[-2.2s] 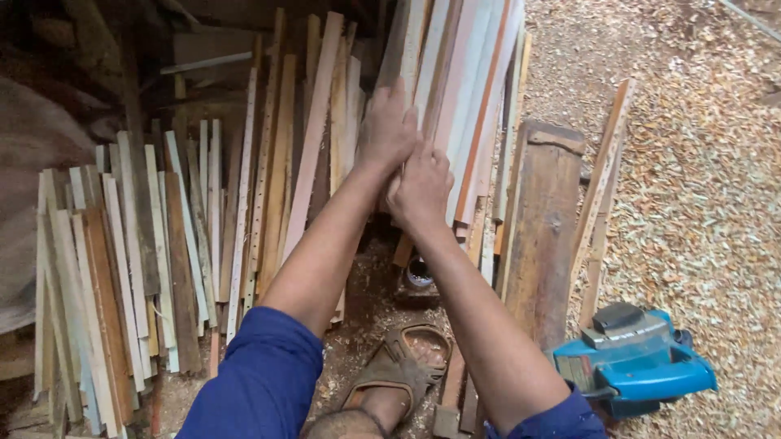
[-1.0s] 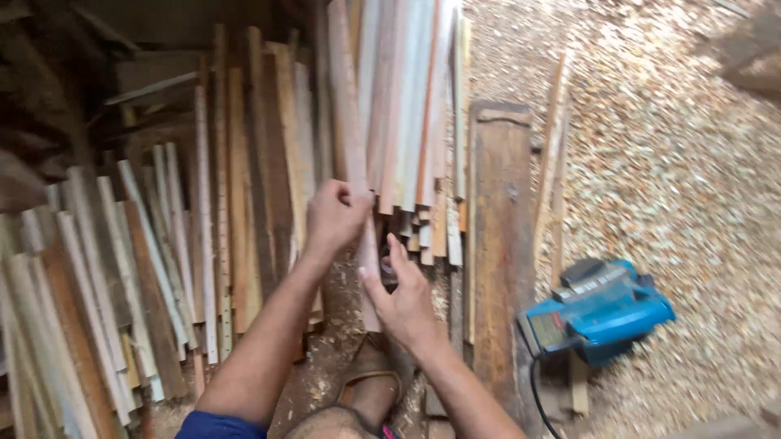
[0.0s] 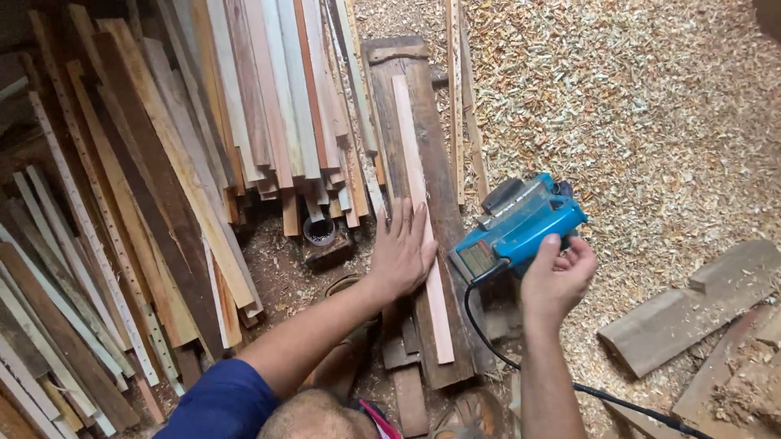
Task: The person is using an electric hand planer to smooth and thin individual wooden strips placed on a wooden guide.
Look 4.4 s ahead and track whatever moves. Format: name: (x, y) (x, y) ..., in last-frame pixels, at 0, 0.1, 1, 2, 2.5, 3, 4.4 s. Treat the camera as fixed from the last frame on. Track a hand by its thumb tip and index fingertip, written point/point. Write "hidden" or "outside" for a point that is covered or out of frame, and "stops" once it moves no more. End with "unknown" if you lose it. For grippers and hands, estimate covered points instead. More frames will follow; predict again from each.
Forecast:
blue electric hand planer: (519, 228) (518, 226) (462, 343) (394, 19) (480, 178) (515, 275) (438, 260)
pinkish wooden strip: (422, 219) (416, 191) (420, 170) (415, 158) (412, 176) (443, 134) (416, 164)
left hand: (434, 241)/(420, 207) (428, 208)/(416, 177) (413, 162)/(413, 135) (367, 169)/(369, 163) (419, 156)/(391, 139) (480, 119)/(474, 76) (391, 147)/(416, 122)
right hand: (549, 235)/(572, 240) (575, 213)/(561, 224) (487, 378)/(475, 387) outside (508, 122)/(488, 148) (558, 233)/(531, 250) (453, 253)/(436, 267)

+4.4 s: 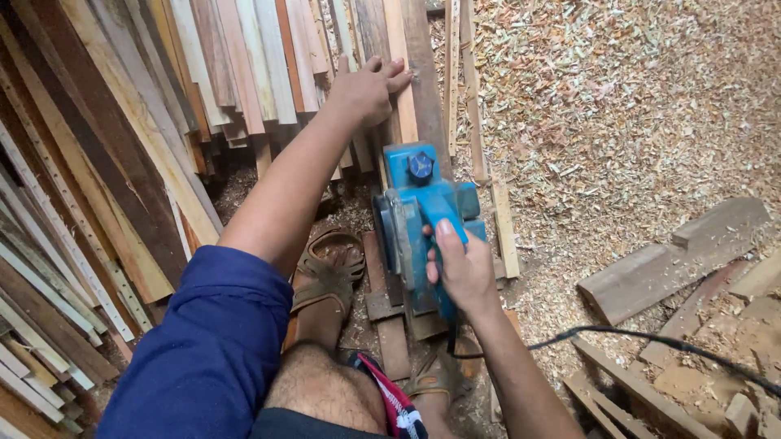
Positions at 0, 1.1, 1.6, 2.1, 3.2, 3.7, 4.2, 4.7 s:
blue electric hand planer: (426, 232) (384, 0) (425, 134) (500, 199) (510, 206) stops
pinkish wooden strip: (406, 122) (394, 129) (394, 129) (396, 148) outside outside (153, 20) (153, 20)
pale wooden strip with a brown face: (140, 112) (140, 112) (140, 112) (140, 112) (140, 112) (140, 112) (146, 116) (267, 124)
left hand: (379, 101)/(408, 72) (323, 92)/(339, 78) (333, 121)/(335, 112) (398, 138)/(390, 133) (154, 75)/(142, 43) (96, 74)/(103, 65) (126, 146)/(117, 144) (243, 160)/(258, 137)
right hand: (443, 226)/(424, 239) outside (459, 64)/(429, 106) (578, 158)/(532, 171) (122, 96)/(130, 57) (125, 117)/(132, 60) (115, 136)/(129, 98) (275, 247)/(290, 212)

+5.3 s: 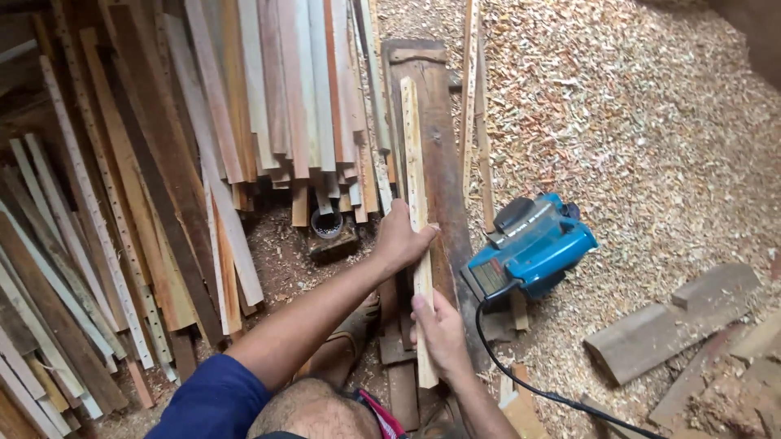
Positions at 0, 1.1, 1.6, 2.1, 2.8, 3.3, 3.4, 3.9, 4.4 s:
blue electric hand planer: (531, 250) (528, 253) (460, 348) (450, 216) (462, 358) (444, 178) (440, 142) (443, 47) (527, 258)
pale wooden strip with a brown face: (419, 232) (439, 177) (440, 168) (442, 132) (442, 176) (436, 170) (436, 170) (436, 170) (472, 142)
left hand: (429, 229)/(410, 216) (443, 177)/(441, 153) (440, 147)/(441, 123) (400, 101)/(397, 81) (433, 145)/(449, 127) (372, 111)/(388, 64) (368, 120)/(380, 69) (379, 135)/(378, 120) (490, 141)/(470, 135)
right hand: (417, 302)/(411, 299) (568, 215)/(542, 229) (490, 385)/(475, 393) (480, 190)/(464, 219) (492, 397)/(477, 405) (472, 142)/(455, 176) (467, 94)/(453, 130) outside/(456, 9) (580, 213)/(546, 234)

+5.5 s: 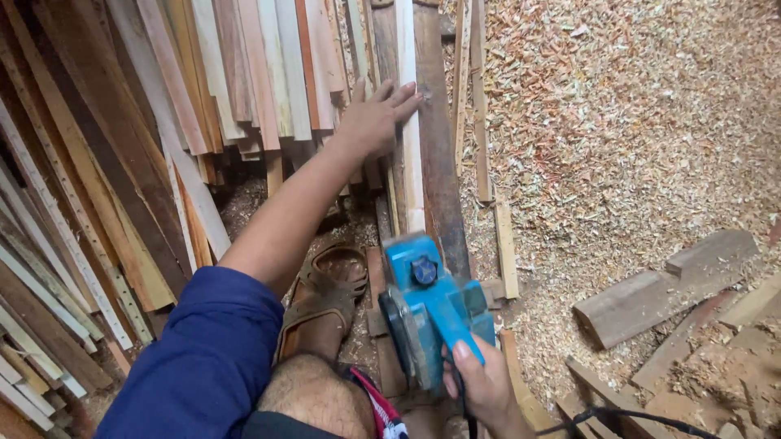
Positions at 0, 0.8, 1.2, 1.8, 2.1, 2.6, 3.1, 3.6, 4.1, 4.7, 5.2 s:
blue electric hand planer: (434, 312) (437, 309) (409, 144) outside (478, 139) (523, 319) (505, 335) (453, 305) (455, 347) (435, 254) (426, 146)
pale wooden strip with a brown face: (411, 140) (416, 139) (405, 144) (405, 144) (410, 153) (582, 130) (414, 177) (418, 142) (417, 149) (419, 142) (428, 247)
left hand: (388, 123)/(422, 93) (420, 93)/(421, 89) (325, 42)/(330, 4) (348, 119)/(348, 101) (425, 124)/(383, 112) (540, 159)/(577, 136) (398, 190)/(438, 180) (394, 125)/(428, 91) (401, 118)/(427, 94) (375, 103)/(417, 65) (358, 61)/(372, 24)
right hand: (460, 347)/(445, 357) (462, 343)/(446, 356) (436, 111)/(421, 147) outside (540, 76)/(503, 111) (582, 287)/(545, 297) (540, 334)/(509, 337) (476, 333)/(460, 340) (479, 384)/(465, 388) (453, 255)/(440, 276) (457, 111)/(434, 141)

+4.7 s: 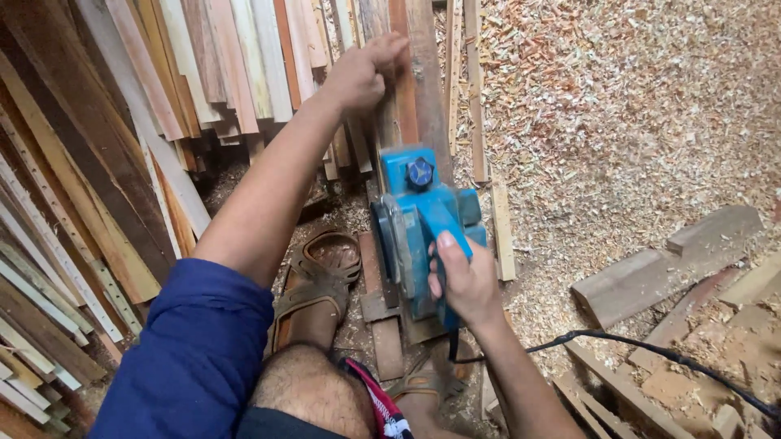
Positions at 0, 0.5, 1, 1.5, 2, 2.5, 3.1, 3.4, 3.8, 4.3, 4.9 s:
blue electric hand planer: (425, 238) (415, 124) (438, 294) (404, 93) outside (395, 83) outside (486, 173) (476, 202) (442, 303) (418, 244)
pale wooden strip with a brown face: (408, 119) (417, 231) (409, 106) (372, 40) (372, 40) (372, 40) (372, 40) (399, 119) (399, 136) (403, 119) (407, 119)
left hand: (364, 82)/(407, 40) (345, 37)/outside (383, 71)/(408, 41) (313, 32)/outside (293, 30)/outside (295, 24)/outside (313, 61)/(317, 39) (413, 118)/(394, 124) (407, 130)/(383, 144) (421, 71)/(407, 28) (407, 55)/(406, 27)
right hand: (443, 238)/(430, 261) (447, 86)/(423, 119) (462, 335)/(448, 345) (429, 57)/(418, 101) outside (420, 54)/(408, 96) outside (531, 131)/(497, 153) (518, 179)/(487, 193) (464, 352)/(451, 349) (432, 265)/(412, 271)

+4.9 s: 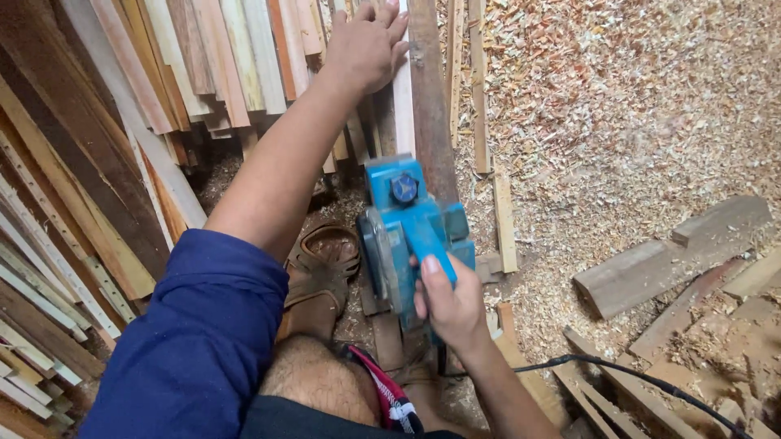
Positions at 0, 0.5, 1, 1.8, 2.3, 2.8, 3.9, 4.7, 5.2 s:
blue electric hand planer: (415, 241) (422, 280) (392, 75) (418, 106) (400, 113) outside (522, 203) (474, 233) (474, 233)
pale wooden strip with a brown face: (404, 110) (405, 104) (398, 173) (384, 89) (381, 51) (381, 51) (395, 125) outside outside
left hand: (404, 41)/(402, 11) (399, 33)/(403, 2) outside (348, 18)/outside outside outside (403, 92)/(393, 77) (116, 40)/outside (89, 59)/(94, 50)
right hand: (430, 263)/(410, 269) (440, 321)/(428, 327) (407, 25)/(396, 78) (440, 64)/(415, 99) (421, 85)/(409, 123) outside (619, 179)/(578, 195) (114, 126)/(118, 60) (124, 134)/(118, 97)

